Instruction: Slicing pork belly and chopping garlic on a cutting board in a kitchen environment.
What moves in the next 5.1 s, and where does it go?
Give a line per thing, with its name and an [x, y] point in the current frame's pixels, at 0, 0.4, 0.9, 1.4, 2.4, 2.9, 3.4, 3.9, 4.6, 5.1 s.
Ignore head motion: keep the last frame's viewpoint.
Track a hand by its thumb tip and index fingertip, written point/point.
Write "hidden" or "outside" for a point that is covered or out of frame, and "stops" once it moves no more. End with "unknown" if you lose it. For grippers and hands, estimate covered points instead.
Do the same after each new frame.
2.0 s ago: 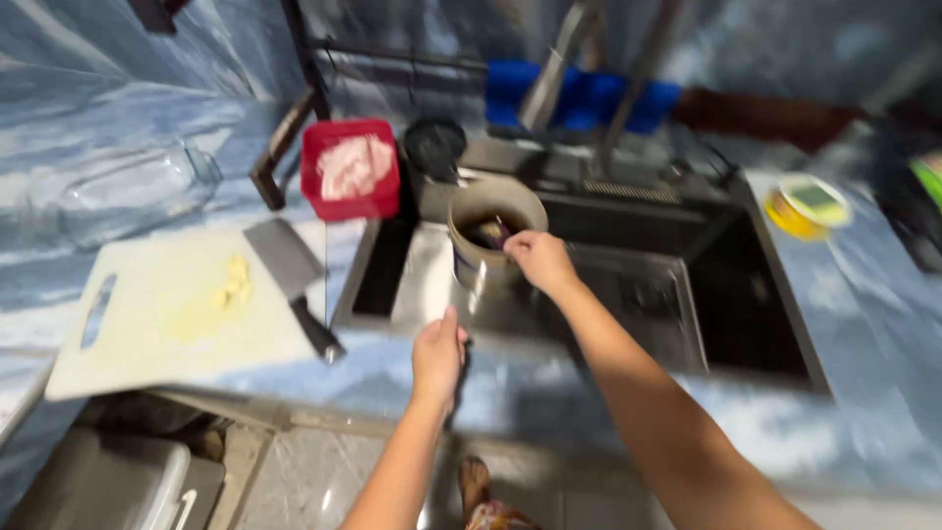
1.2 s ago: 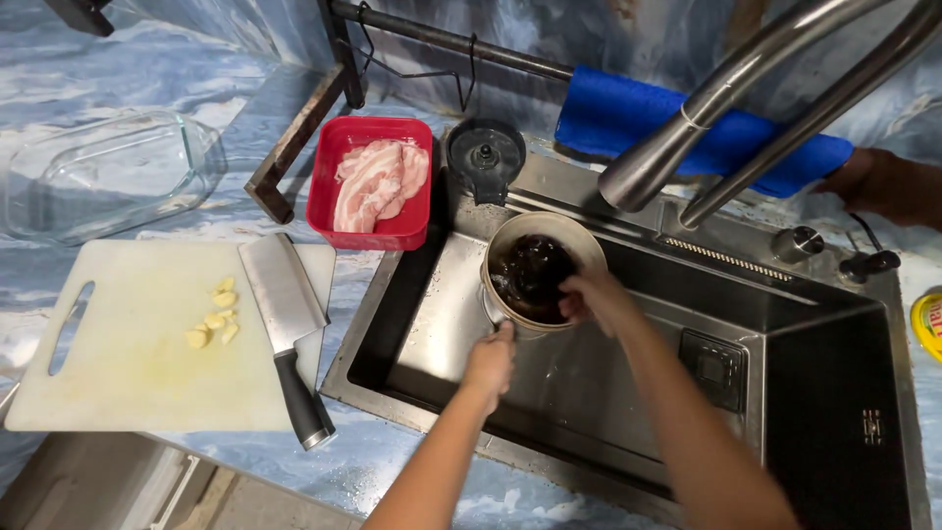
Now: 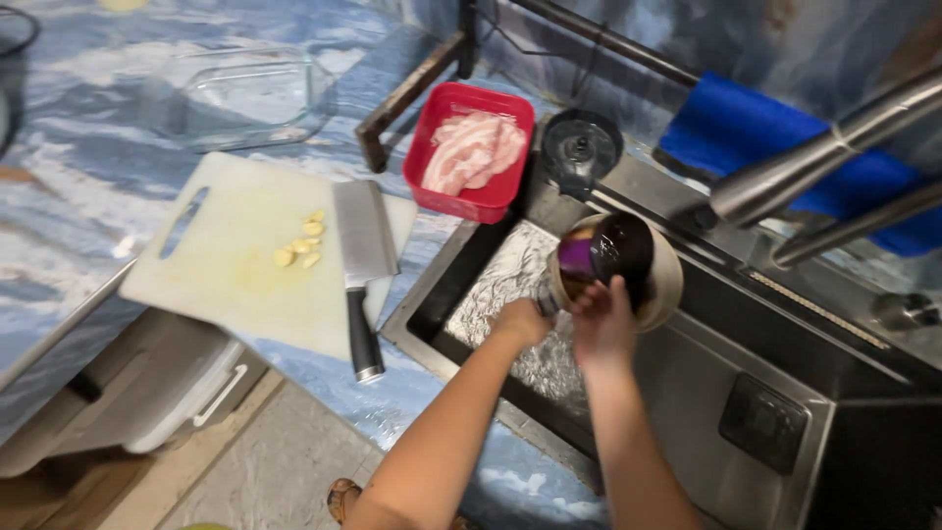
steel cleaver with black handle: [362, 261] [362, 261] [362, 261] [268, 182] [256, 165] [232, 156] [245, 163] [237, 163] [208, 149] [215, 155]
garlic pieces: [302, 243] [302, 243] [270, 225] [243, 211] [259, 195] stops
purple sauce packet: [603, 253] [596, 283] [591, 255] stops
left hand: [547, 314]/[539, 317] [566, 326]/[569, 324] [317, 249]/[319, 213] [313, 259]/[328, 226] [315, 254]/[332, 234] [303, 233]/[311, 218] [303, 225]/[304, 224] [303, 229]/[305, 224] [297, 226]/[298, 217] [293, 225]/[297, 217]
right hand: [621, 280]/[601, 286] [620, 301]/[593, 294] [434, 315]/[448, 296] [341, 267]/[361, 241] [324, 222]/[343, 234] [296, 231]/[315, 236] [308, 223]/[329, 242] [298, 237]/[319, 240] [283, 230]/[302, 231] [293, 225]/[310, 229]

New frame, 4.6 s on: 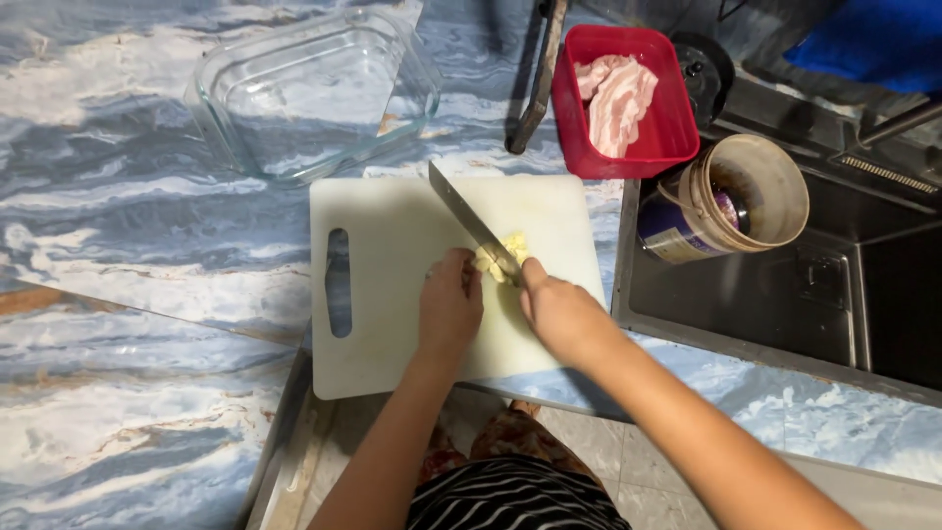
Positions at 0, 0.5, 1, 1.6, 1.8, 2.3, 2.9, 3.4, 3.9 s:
steel cleaver with black handle: [483, 234] [479, 235] [481, 229] [470, 245] [465, 236] [482, 238] [461, 243] [488, 226] [499, 229]
left hand: [478, 269]/[471, 256] [475, 270]/[468, 257] [471, 273]/[467, 260] [431, 267]/[431, 250] [443, 277]/[446, 249] [490, 281]/[473, 259] [465, 281]/[459, 281] [477, 284]/[470, 279] [502, 286]/[469, 264]
right hand: [524, 292]/[534, 284] [521, 280]/[529, 276] [527, 271]/[533, 261] [507, 301]/[515, 293] [510, 279]/[517, 271] [531, 287]/[537, 277] [501, 299]/[506, 289] [548, 262]/[544, 255] [544, 273]/[551, 268]

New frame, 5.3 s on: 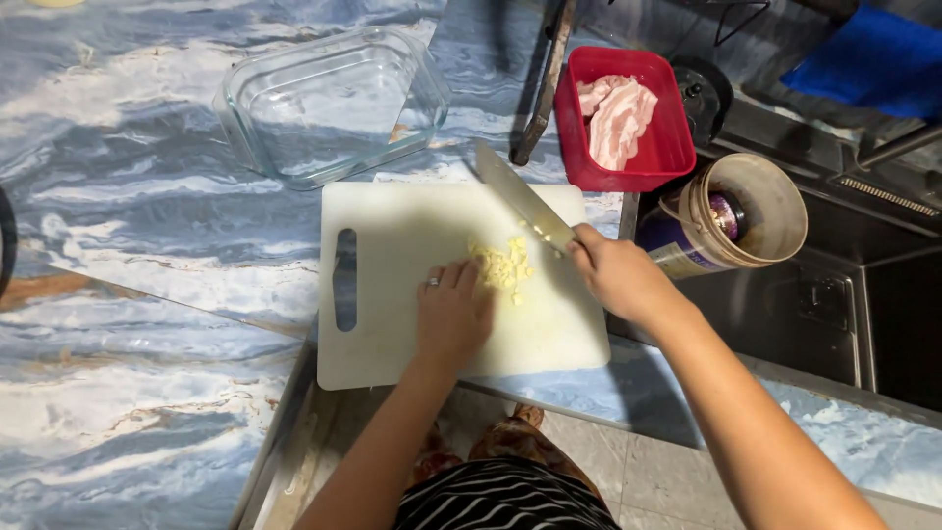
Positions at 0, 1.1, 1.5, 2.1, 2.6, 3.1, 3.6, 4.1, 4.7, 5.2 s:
steel cleaver with black handle: [533, 211] [496, 236] [494, 234] [468, 234] [462, 240] [470, 240] [479, 245] [478, 241] [472, 241] [505, 240]
left hand: [495, 297]/[482, 258] [479, 278]/[476, 270] [476, 278]/[471, 257] [427, 274]/[432, 259] [431, 270]/[434, 256] [438, 275]/[439, 258] [432, 281]/[431, 266] [450, 289]/[451, 272] [454, 279]/[445, 272] [498, 314]/[488, 272]
right hand: [570, 251]/[570, 249] [527, 289]/[537, 284] [523, 276]/[528, 277] [503, 279]/[513, 279] [492, 287]/[502, 281] [504, 295]/[512, 290] [502, 282]/[516, 291] [512, 286]/[521, 275] [502, 293]/[514, 293] [528, 278]/[517, 279]

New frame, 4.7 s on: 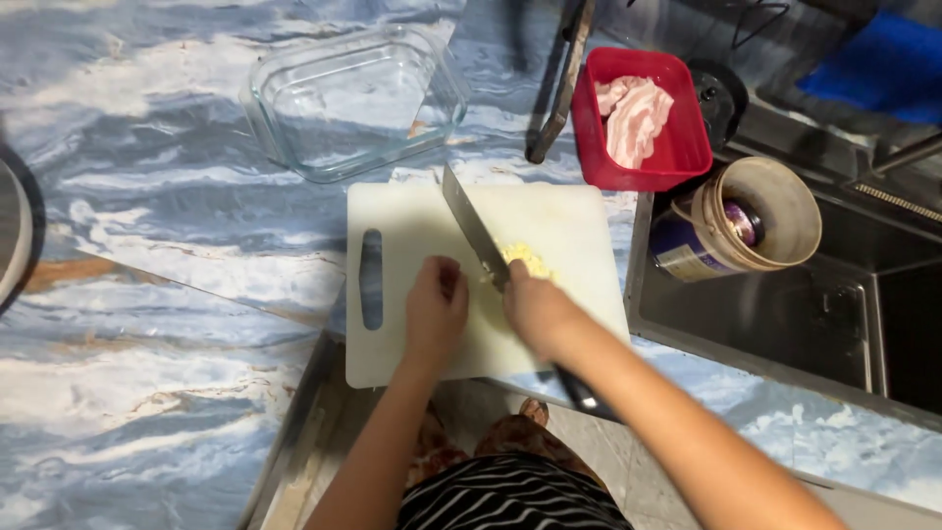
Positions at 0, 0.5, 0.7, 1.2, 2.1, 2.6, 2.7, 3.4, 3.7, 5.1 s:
steel cleaver with black handle: [481, 238] [514, 236] [536, 231] [544, 235] [546, 273] [556, 293] [564, 300] [599, 297] [616, 274] [524, 300]
left hand: [463, 276]/[454, 269] [508, 310]/[498, 268] [547, 331]/[539, 279] [563, 318]/[538, 257] [597, 351]/[577, 263] [606, 353]/[581, 259] [587, 337]/[557, 249] [428, 218]/[493, 256] [446, 222]/[486, 247] [489, 273]/[496, 238]
right hand: [511, 289]/[523, 290] [537, 274]/[526, 276] [556, 267]/[545, 273] [566, 280]/[554, 280] [589, 343]/[606, 313] [605, 370]/[618, 353] [620, 382]/[624, 356] [647, 374]/[625, 319] [649, 352]/[635, 300] [560, 336]/[549, 301]

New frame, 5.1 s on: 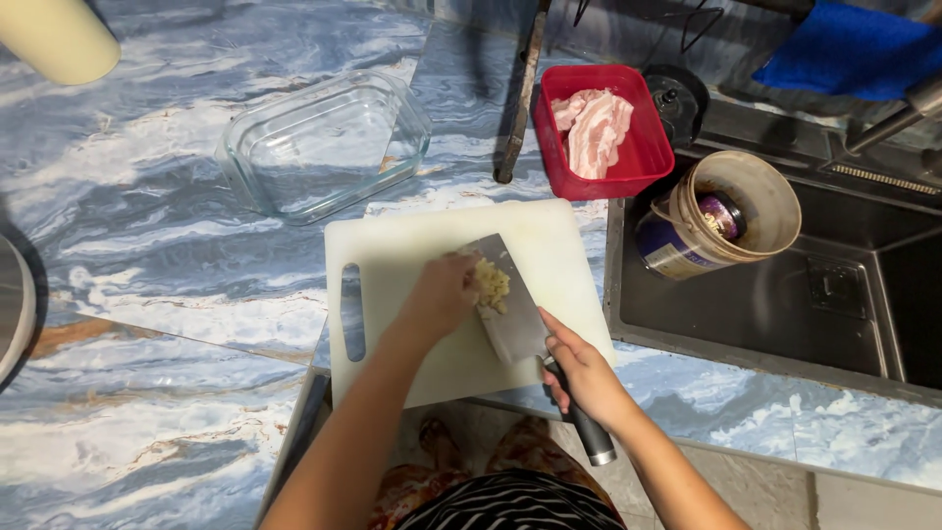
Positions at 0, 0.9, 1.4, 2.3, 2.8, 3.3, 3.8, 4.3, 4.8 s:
steel cleaver with black handle: [511, 312] [504, 250] [418, 141] [402, 121] [400, 111] [411, 111] [525, 274] [510, 322] [506, 322]
garlic pieces: [490, 283] [493, 213] [338, 76] [285, 93] [318, 119] stops
left hand: [476, 289]/[480, 255] [447, 291]/[460, 276] [317, 113]/[321, 104] [350, 82]/[329, 69] [317, 103]/[316, 98] [325, 131]/[327, 104] [425, 263]/[425, 232] [439, 285]/[434, 286] [424, 289]/[420, 281]
right hand: [549, 344]/[536, 310] [569, 270]/[548, 241] [424, 146]/[416, 110] [377, 117]/[374, 73] [387, 113]/[384, 69] [396, 113]/[402, 70] [535, 283]/[531, 242] [534, 333]/[525, 293] [529, 334]/[519, 293]

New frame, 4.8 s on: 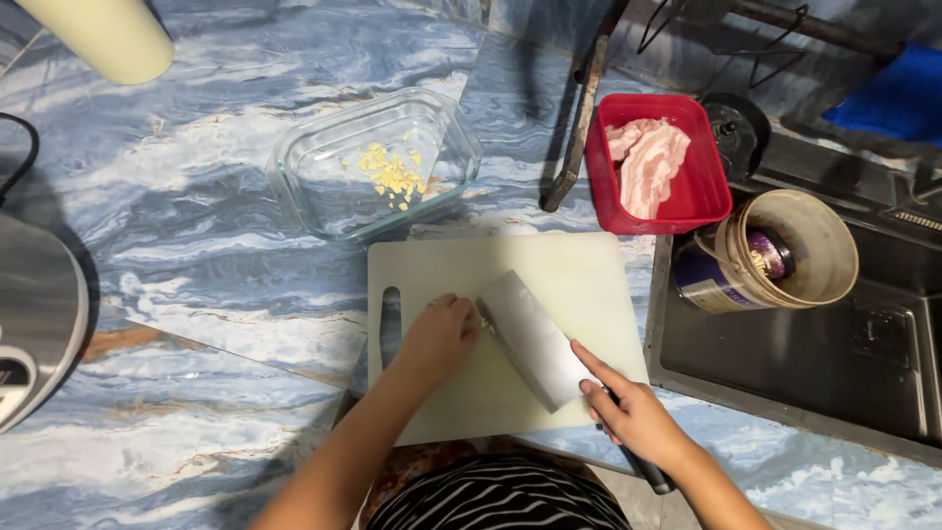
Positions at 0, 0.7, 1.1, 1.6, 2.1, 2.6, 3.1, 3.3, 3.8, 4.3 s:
steel cleaver with black handle: [539, 349] [508, 266] [454, 145] [459, 148] [553, 235] [539, 290] [531, 290] [547, 294] stops
left hand: [470, 328]/[465, 319] [391, 191]/[393, 190] [422, 138]/[393, 93] [379, 136]/[378, 109] [391, 151]/[392, 153] [377, 127]/[379, 131] [355, 124]/[358, 127] [359, 132]/[359, 139] [369, 142]/[369, 144] [375, 135]/[381, 138]
right hand: [579, 390]/[570, 343] [543, 311]/[534, 264] [460, 189]/[465, 133] [465, 179]/[467, 116] [573, 292]/[578, 231] [574, 351]/[556, 312] [556, 298]/[552, 274] [478, 161]/[482, 155] [418, 151]/[425, 150] [416, 123]/[411, 130]

